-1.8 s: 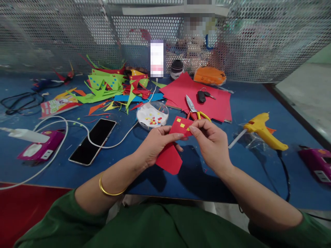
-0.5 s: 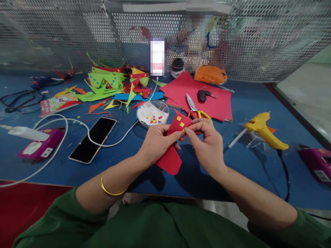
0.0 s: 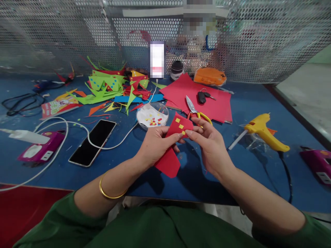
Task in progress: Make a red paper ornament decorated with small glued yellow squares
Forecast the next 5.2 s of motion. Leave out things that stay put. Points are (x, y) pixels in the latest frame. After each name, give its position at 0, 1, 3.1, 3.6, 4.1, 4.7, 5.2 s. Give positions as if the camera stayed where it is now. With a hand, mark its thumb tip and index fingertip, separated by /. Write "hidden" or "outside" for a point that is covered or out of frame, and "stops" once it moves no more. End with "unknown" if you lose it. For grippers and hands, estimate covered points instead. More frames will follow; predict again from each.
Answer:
red paper cutout: (172, 147) (174, 146) (180, 147) (181, 125) (167, 127) (168, 136) (166, 138)
small yellow paper square: (184, 133) hidden (192, 149) (196, 139) (179, 144) (169, 155) (166, 154)
left hand: (183, 134)/(184, 137) (183, 134)/(181, 139) (183, 145)/(177, 155) (152, 122)/(148, 117) (152, 124)/(137, 110) (155, 123)/(153, 113) (154, 123)/(154, 115)
right hand: (186, 130)/(193, 120) (187, 129)/(191, 121) (187, 136)/(184, 122) (198, 123)/(198, 115) (184, 132)/(185, 125) (234, 118)/(238, 106) (251, 136)/(265, 138)

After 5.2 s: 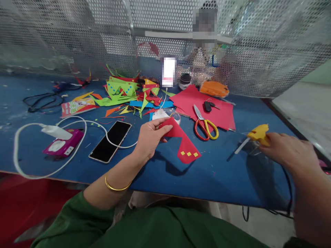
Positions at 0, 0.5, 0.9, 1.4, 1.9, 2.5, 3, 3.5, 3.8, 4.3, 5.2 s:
red paper cutout: (182, 139) (181, 138) (180, 138) (184, 139) (189, 138) (187, 132) (187, 129) stops
yellow hot glue gun: (261, 135) (270, 136) (213, 141) (203, 138) (205, 134) (219, 151) (204, 150) stops
small yellow paper square: (183, 153) (182, 156) (181, 155) (187, 155) (194, 154) hidden hidden hidden hidden hidden hidden
left hand: (174, 126)/(171, 119) (176, 130)/(175, 121) (175, 130)/(174, 121) (176, 129)/(178, 122) (180, 133)/(178, 121) stops
right hand: (253, 143)/(266, 146) (244, 138)/(242, 133) (198, 147)/(195, 140) (195, 143)/(190, 136) (199, 139)/(194, 136) (203, 152)/(203, 137) (195, 152)/(197, 147) (194, 151)/(196, 148) (194, 151)/(197, 148) (194, 150)/(197, 148) (195, 149)/(200, 149)

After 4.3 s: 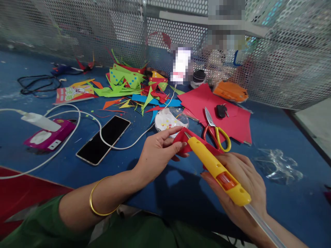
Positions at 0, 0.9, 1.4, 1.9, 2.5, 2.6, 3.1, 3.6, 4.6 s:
red paper cutout: (198, 138) (198, 138) (198, 138) (198, 138) (198, 138) (198, 137) (196, 141) (198, 140) (160, 99)
yellow hot glue gun: (218, 170) (219, 170) (219, 170) (219, 170) (221, 171) (221, 170) (245, 177) (287, 141) (288, 158)
small yellow paper square: hidden hidden hidden hidden hidden hidden (208, 163) (208, 158) (175, 109)
left hand: (187, 143)/(184, 127) (187, 143)/(184, 127) (187, 144)/(184, 127) (186, 143)/(184, 127) (186, 142)/(183, 127) (186, 142)/(183, 126) (188, 142)/(181, 126) (185, 135)/(176, 119) (144, 101)/(140, 94)
right hand: (205, 169)/(210, 168) (205, 168)/(212, 170) (205, 168)/(213, 170) (205, 168)/(212, 170) (206, 169)/(213, 170) (207, 168)/(213, 170) (222, 172)/(222, 171) (271, 144)/(290, 157) (272, 147)/(278, 140)

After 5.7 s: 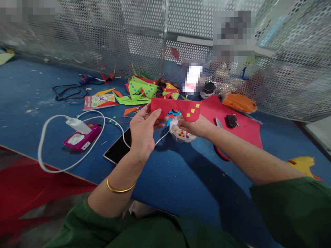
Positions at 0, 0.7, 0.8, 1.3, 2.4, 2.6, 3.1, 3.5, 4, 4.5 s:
red paper cutout: (175, 107) (175, 106) (175, 106) (206, 133) (219, 148) (216, 148) (216, 145) (216, 147) (217, 147) (217, 152)
small yellow paper square: (188, 115) (188, 115) (188, 114) (216, 149) hidden hidden hidden hidden hidden hidden
small yellow paper square: hidden hidden hidden (246, 126) (222, 149) (218, 150) (216, 151) (215, 151) (217, 154) (219, 153)
left hand: (162, 108)/(158, 103) (163, 109)/(159, 103) (163, 108)/(158, 103) (194, 129)/(186, 117) (218, 155)/(218, 156) (217, 154)/(217, 153) (218, 154)/(216, 154) (217, 154)/(215, 154) (219, 157)/(217, 157) (218, 157)/(204, 143)
right hand: (181, 125)/(180, 127) (182, 123)/(181, 125) (185, 121)/(183, 122) (246, 126)/(242, 127) (228, 148)/(224, 153) (225, 148)/(221, 152) (219, 151)/(216, 154) (223, 149)/(219, 150) (221, 151)/(221, 157) (223, 151)/(224, 157)

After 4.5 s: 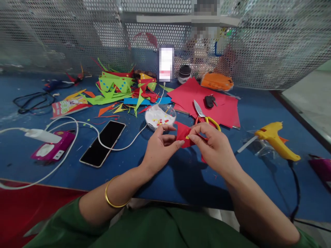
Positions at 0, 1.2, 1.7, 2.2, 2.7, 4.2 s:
red paper cutout: (186, 136) (184, 141) (184, 142) (185, 143) (187, 144) (189, 144)
left hand: (187, 141)/(175, 130) (186, 142)/(179, 126) (186, 143)/(180, 127) (186, 144)/(180, 128) (187, 146)/(182, 129) (188, 145)/(184, 147)
right hand: (191, 134)/(192, 140) (187, 133)/(187, 137) (187, 134)/(187, 135) (189, 133)/(189, 127) (185, 135)/(187, 130) (186, 134)/(190, 128)

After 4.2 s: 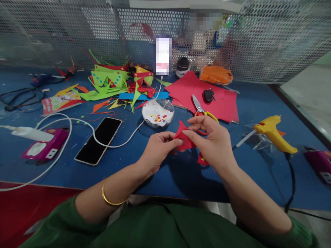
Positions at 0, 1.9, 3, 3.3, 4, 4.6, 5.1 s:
red paper cutout: (187, 140) (191, 134) (186, 127) stops
yellow hot glue gun: (272, 132) hidden (203, 155) stops
left hand: (186, 140)/(183, 142) (178, 132)/(176, 133) (176, 130)/(177, 130) stops

